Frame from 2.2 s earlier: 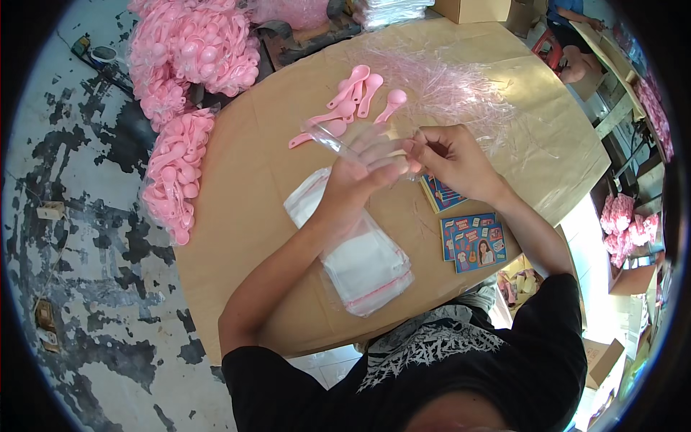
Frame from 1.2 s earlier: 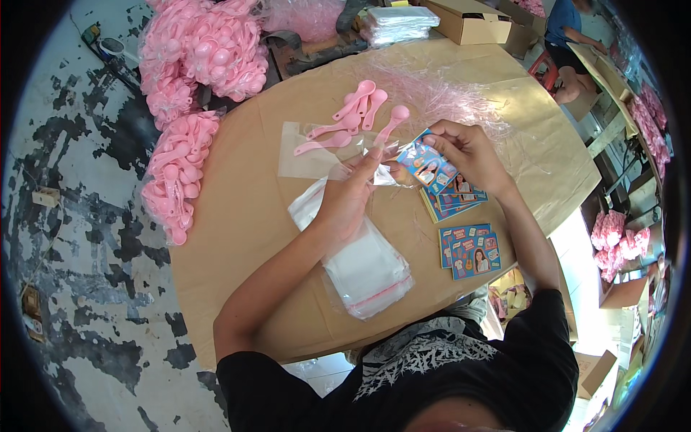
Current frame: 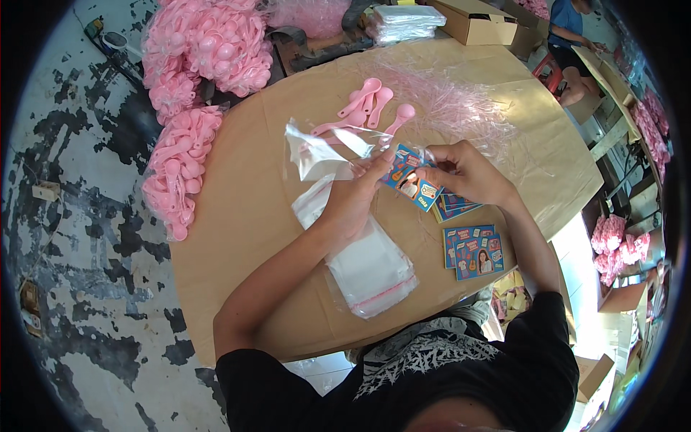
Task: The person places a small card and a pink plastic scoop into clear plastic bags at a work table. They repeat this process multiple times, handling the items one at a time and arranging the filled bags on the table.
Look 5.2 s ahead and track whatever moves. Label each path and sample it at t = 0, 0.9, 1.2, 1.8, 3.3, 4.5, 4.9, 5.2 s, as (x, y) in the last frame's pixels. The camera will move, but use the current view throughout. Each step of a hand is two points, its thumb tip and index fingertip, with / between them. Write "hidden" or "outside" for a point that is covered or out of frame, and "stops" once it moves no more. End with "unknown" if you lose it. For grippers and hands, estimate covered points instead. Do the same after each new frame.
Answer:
clear plastic bag: (354, 160) (396, 171) (390, 169) (380, 156) (402, 122) (401, 177) (405, 188) (404, 192)
blue picture card with yellow back: (413, 177) (370, 168) (367, 167) (353, 157) (380, 126) (405, 191) (410, 201) (407, 206)
pink plastic scoop: (399, 120) (399, 120) (396, 126) (441, 98) (412, 125) (393, 166) (396, 170) (395, 173)
left hand: (390, 153)/(403, 150) (408, 178)/(397, 141) (400, 171)/(391, 145) (386, 158)/(375, 135) (383, 154)/(368, 124) (380, 149)/(404, 146) (374, 153)/(380, 134) (382, 161)/(378, 134)
right hand: (420, 176)/(416, 171) (413, 172)/(415, 175) (403, 123)/(394, 118) (462, 89)/(456, 89) (454, 116)/(451, 107) (396, 125)/(394, 123) (390, 135)/(381, 120) (387, 135)/(383, 125)

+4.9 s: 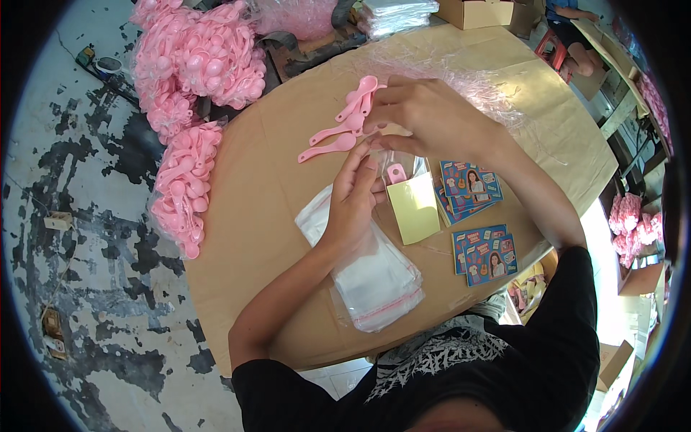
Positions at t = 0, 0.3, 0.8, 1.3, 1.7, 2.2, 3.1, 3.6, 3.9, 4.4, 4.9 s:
clear plastic bag: (408, 194) (408, 198) (411, 197) (412, 204) (408, 198) (410, 191) (418, 194) (423, 192) (421, 191) (625, 220) hidden
blue picture card with yellow back: (413, 208) (411, 213) (414, 218) (415, 218) (411, 217) (413, 206) (419, 198) (425, 198) (422, 198) (625, 222) hidden
left hand: (373, 160)/(379, 138) (382, 167)/(377, 138) (393, 171)/(383, 134) (390, 173)/(383, 143) (384, 169)/(386, 142) (387, 160)/(402, 154) (389, 163)/(397, 158) (406, 180)/(391, 175) (413, 189)/(392, 172) (395, 169)/(392, 153) (386, 169)/(387, 158)
right hand: (387, 140)/(377, 125) (384, 140)/(380, 129) (400, 106)/(402, 98) (402, 151)/(392, 136) (407, 124)/(414, 118) (499, 64)/(478, 47) (428, 152)/(411, 148) (437, 150)/(430, 151) (418, 176)/(411, 156) (629, 219)/(634, 207) (578, 272)/(582, 270)

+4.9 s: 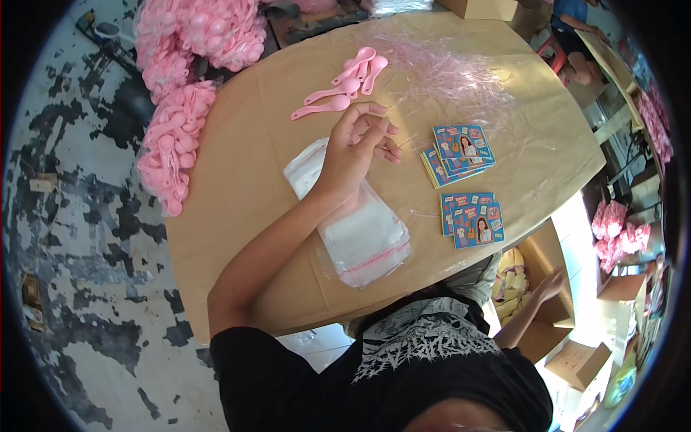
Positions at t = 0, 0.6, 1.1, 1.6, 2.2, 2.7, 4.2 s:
clear plastic bag: hidden (357, 216) (357, 216) (371, 193) (403, 130) (385, 150) (375, 135)
left hand: (385, 124)/(386, 115) (376, 116)/(379, 109) (358, 111)/(362, 106) (341, 100)/(350, 90) (388, 129)/(392, 122) (373, 119)/(389, 114) (386, 135)/(388, 131)
right hand: (561, 267)/(564, 266) (375, 210)/(402, 197) (383, 203)/(396, 202) (409, 183)/(421, 181) (401, 101)/(413, 117) (408, 157)/(417, 154) (460, 128)/(459, 126)

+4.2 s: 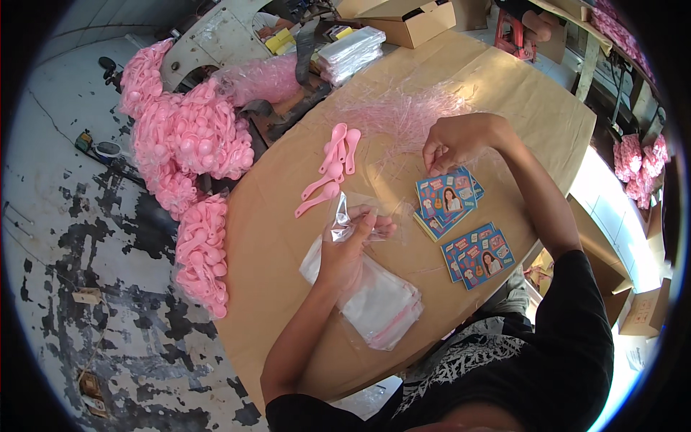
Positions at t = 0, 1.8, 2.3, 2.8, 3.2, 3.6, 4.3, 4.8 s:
clear plastic bag: (358, 220) (361, 216) (362, 215) (341, 210) stops
blue picture card with yellow back: (446, 195) (446, 199) (438, 202) (390, 182) (375, 207) (354, 208) (341, 207) (333, 214)
left hand: (369, 216)/(372, 208) (363, 213)/(373, 208) (361, 211)/(374, 206) (337, 202)/(354, 196) (337, 202)/(350, 195) (344, 201)/(349, 193) (333, 201)/(338, 191) (358, 205)/(348, 186)
right hand: (437, 174)/(436, 171) (451, 195)/(437, 174) (441, 199)/(440, 187) (402, 173)/(397, 176) (394, 200)/(393, 198) (381, 199)/(379, 200) (387, 199)/(372, 200) (372, 213)/(360, 209)

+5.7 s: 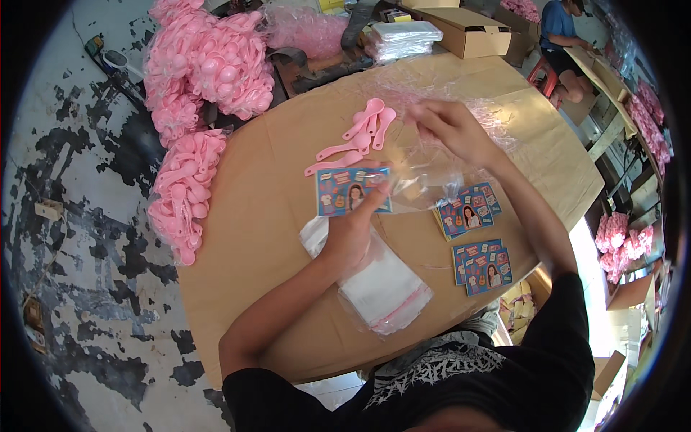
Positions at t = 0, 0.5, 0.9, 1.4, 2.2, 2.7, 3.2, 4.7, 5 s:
clear plastic bag: (387, 189) (386, 191) (373, 180) (365, 179) (398, 186) (419, 202) (418, 222) (412, 203) (412, 215)
blue picture card with yellow back: (354, 191) (355, 192) (341, 186) (339, 185) (403, 203) (421, 224) (428, 240) (423, 229) (417, 229)
pink plastic scoop: (365, 118) (355, 126) (484, 136) (386, 166) (389, 183) (427, 195) (424, 206) (417, 197) (407, 191)
left hand: (386, 186)/(375, 163) (386, 185)/(373, 166) (363, 172)/(362, 157) (354, 168)/(363, 154) (412, 202)/(400, 163) (400, 204)/(415, 198) (389, 190)/(402, 176) (391, 185)/(399, 173) (385, 182)/(399, 172)
right hand: (409, 121)/(406, 126) (368, 128)/(363, 118) (490, 131)/(486, 138) (413, 164)/(408, 172) (402, 141)/(400, 146) (414, 138)/(406, 144) (410, 160)/(403, 153) (478, 90)/(467, 80) (415, 194)/(408, 186)

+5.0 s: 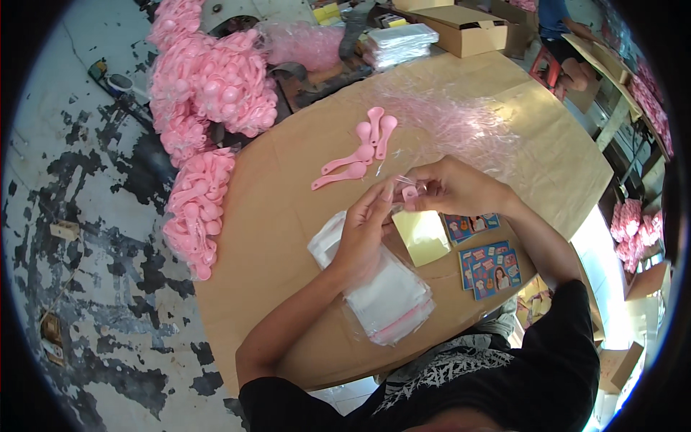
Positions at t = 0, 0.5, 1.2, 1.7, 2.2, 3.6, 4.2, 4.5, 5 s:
clear plastic bag: (417, 221) (412, 217) (415, 222) (420, 219) (567, 267) hidden hidden hidden hidden
blue picture card with yellow back: (422, 235) (415, 224) (418, 229) (421, 226) (567, 271) hidden hidden hidden hidden
pink plastic scoop: (410, 199) (407, 184) (412, 192) (414, 194) hidden hidden hidden hidden hidden
clear plastic bag: hidden hidden hidden hidden (374, 281) (389, 169) (372, 187) (353, 188) (345, 184)
blue picture card with yellow back: (471, 224) (471, 224) (471, 224) (471, 224) (471, 224) (471, 224) (471, 212) (451, 191) (437, 182)
left hand: (388, 191)/(402, 180) (382, 187)/(399, 183) (388, 199)/(398, 196) (414, 220)/(394, 210) (384, 185)/(391, 174) (400, 202)/(408, 194) (393, 195)/(398, 188) (371, 186)/(380, 177) (369, 185)/(380, 179)
right hand: (417, 201)/(411, 193) (410, 183)/(400, 179) (432, 185)/(424, 190) (438, 166)/(426, 160) (574, 240)/(561, 217) (426, 195)/(419, 194) (467, 206)/(464, 190) (450, 176)/(449, 178) (448, 172)/(443, 170)

